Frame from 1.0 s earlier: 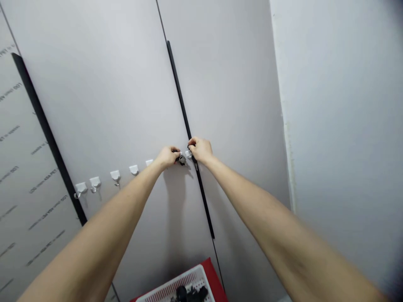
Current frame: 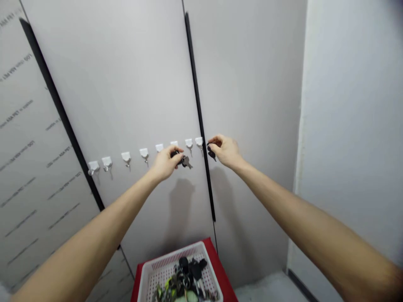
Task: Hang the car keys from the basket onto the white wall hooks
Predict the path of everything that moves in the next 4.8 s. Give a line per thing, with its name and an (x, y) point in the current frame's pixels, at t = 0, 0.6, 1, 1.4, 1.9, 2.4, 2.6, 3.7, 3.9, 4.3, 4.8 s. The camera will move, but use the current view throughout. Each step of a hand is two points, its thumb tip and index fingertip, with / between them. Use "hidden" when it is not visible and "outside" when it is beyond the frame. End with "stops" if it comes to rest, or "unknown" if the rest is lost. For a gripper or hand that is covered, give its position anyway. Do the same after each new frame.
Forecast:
keychain with neon green tag, bow and black strap: (188, 296) (188, 296) (188, 296) (188, 296) (188, 296) (188, 296) (188, 296) (170, 263) (166, 259) (150, 242) (147, 233)
black-headed keys on small ring: (212, 153) (182, 265) hidden hidden hidden hidden hidden hidden hidden hidden hidden
large dark round-headed car keys: (185, 161) (171, 271) hidden hidden hidden hidden hidden hidden hidden hidden hidden
left hand: (182, 154)/(183, 152) (166, 275)/(172, 271) (153, 238)/(155, 257) (133, 207)/(138, 236) (139, 216)/(143, 243) (152, 235)/(154, 259) (164, 273)/(161, 288) (163, 282)/(161, 263) (154, 270)/(152, 267) (138, 248)/(141, 245) (132, 243)/(136, 237)
right hand: (211, 145)/(209, 143) (182, 262)/(178, 262) (166, 228)/(169, 249) (161, 200)/(159, 226) (162, 209)/(160, 236) (150, 259)/(165, 269) outside (165, 248)/(169, 256) (172, 242)/(166, 250) (151, 285)/(152, 281) (147, 257)/(152, 255)

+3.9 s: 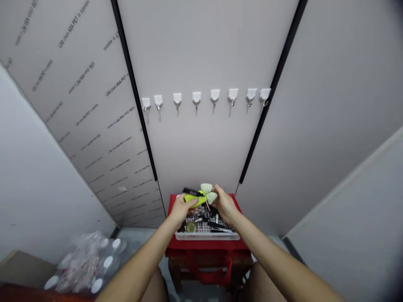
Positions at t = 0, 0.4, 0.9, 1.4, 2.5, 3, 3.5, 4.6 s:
keychain with neon green tag, bow and black strap: (200, 198) (191, 182) (187, 176) (189, 183) (150, 151) stops
left hand: (199, 200)/(195, 198) (190, 181)/(190, 180) (185, 176)/(187, 174) (180, 184)/(176, 182) (141, 115)/(142, 120) (144, 123)/(146, 126) unknown
right hand: (215, 186)/(207, 191) (199, 208)/(197, 206) (192, 191)/(194, 191) (206, 179)/(208, 174) (143, 110)/(143, 117) (148, 118)/(146, 123) (157, 150)/(154, 149) (196, 211)/(190, 207)

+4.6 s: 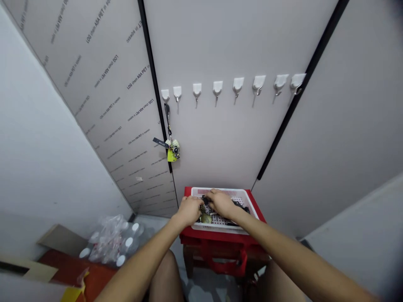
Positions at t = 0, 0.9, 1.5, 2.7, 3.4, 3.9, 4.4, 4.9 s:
ring of brass keys with olive charm: (205, 217) (210, 210) (209, 181) (181, 120) stops
bunch of small black-headed keys: (204, 199) (204, 199) (204, 199) (204, 199) (204, 199) (204, 201) (206, 186) (198, 109)
left hand: (200, 212)/(205, 207) (210, 201)/(210, 204) (209, 176)/(207, 179) (177, 106)/(179, 112) (181, 162)/(181, 154) (199, 201)/(202, 198) (214, 191)/(212, 180) (200, 110)/(198, 110)
right hand: (212, 204)/(206, 200) (217, 208)/(216, 210) (213, 182)/(211, 186) (179, 105)/(179, 108) (208, 182)/(203, 181) (209, 199)/(207, 200) (207, 181)/(207, 185) (202, 101)/(200, 106)

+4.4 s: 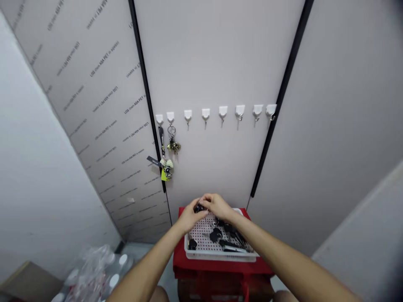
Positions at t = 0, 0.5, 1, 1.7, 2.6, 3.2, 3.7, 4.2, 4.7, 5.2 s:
bunch of small black-headed keys: (200, 207) (189, 133) (185, 130) (189, 134) stops
black keys with silver clip: (219, 219) (219, 219) (219, 219) (219, 219) (211, 214) (209, 205) (207, 182) (206, 143) stops
left hand: (207, 213)/(205, 200) (191, 135)/(189, 134) (188, 131)/(188, 131) (205, 225)/(206, 221) (212, 222)/(213, 217) (201, 205)/(207, 206) (207, 176)/(206, 171) (204, 147)/(204, 142) (205, 151)/(205, 144) (204, 185)/(205, 176)
right hand: (200, 202)/(200, 206) (192, 127)/(190, 131) (190, 125)/(188, 127) (224, 215)/(220, 214) (215, 208)/(218, 209) (218, 205)/(217, 203) (208, 176)/(205, 179) (206, 136)/(205, 139) (207, 131)/(207, 134) (218, 176)/(214, 175)

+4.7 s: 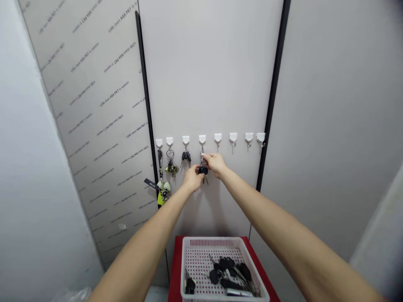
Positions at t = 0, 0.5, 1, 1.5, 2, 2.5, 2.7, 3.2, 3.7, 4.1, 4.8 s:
black car fob with leather strap: (235, 289) (235, 289) (231, 288) (228, 287) (230, 285) (230, 229) (233, 225) (216, 262) (211, 221) (222, 174) (224, 179)
left hand: (203, 175)/(202, 167) (202, 211)/(203, 201) (215, 281)/(218, 271) (207, 268)/(209, 268) (207, 274)/(211, 274) (226, 263)/(227, 254) (219, 245)/(218, 249) (218, 242)/(221, 239) (214, 187)/(208, 181) (224, 182)/(221, 177) (225, 186)/(223, 181)
right hand: (203, 155)/(204, 159) (216, 202)/(212, 200) (228, 286)/(228, 286) (233, 297)/(230, 290) (234, 290)/(232, 286) (233, 223)/(237, 227) (237, 222)/(240, 220) (218, 235)/(211, 223) (218, 194)/(218, 195) (223, 155)/(223, 159) (221, 158)/(220, 160)

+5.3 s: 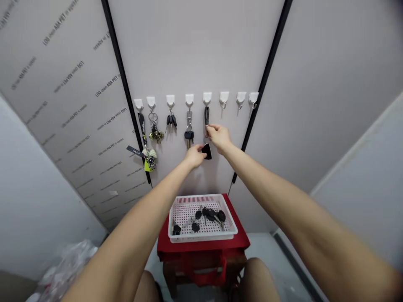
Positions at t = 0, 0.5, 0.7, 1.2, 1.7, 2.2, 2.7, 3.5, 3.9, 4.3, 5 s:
black-headed keys on small ring: (209, 214) (207, 213) (207, 214) (208, 180) (214, 156) (222, 114) (222, 120) stops
large dark round-headed car keys: (220, 217) (220, 217) (220, 217) (220, 217) (220, 217) (220, 217) (220, 217) (220, 218) (214, 196) (237, 133) (237, 127)
left hand: (206, 155)/(205, 147) (192, 193)/(193, 187) (192, 203)/(193, 198) (211, 182)/(213, 177) (215, 159)/(216, 154) (223, 128)/(218, 118) (220, 135)/(214, 124) (192, 219)/(194, 213) (217, 201)/(216, 191) (234, 138)/(232, 134) (227, 139)/(222, 134)
right hand: (209, 127)/(205, 128) (205, 209)/(206, 211) (205, 205)/(205, 211) (209, 171)/(209, 177) (217, 148)/(220, 154) (227, 103)/(225, 108) (229, 110)/(225, 110) (217, 211)/(216, 214) (217, 192)/(215, 193) (241, 124)/(242, 126) unknown

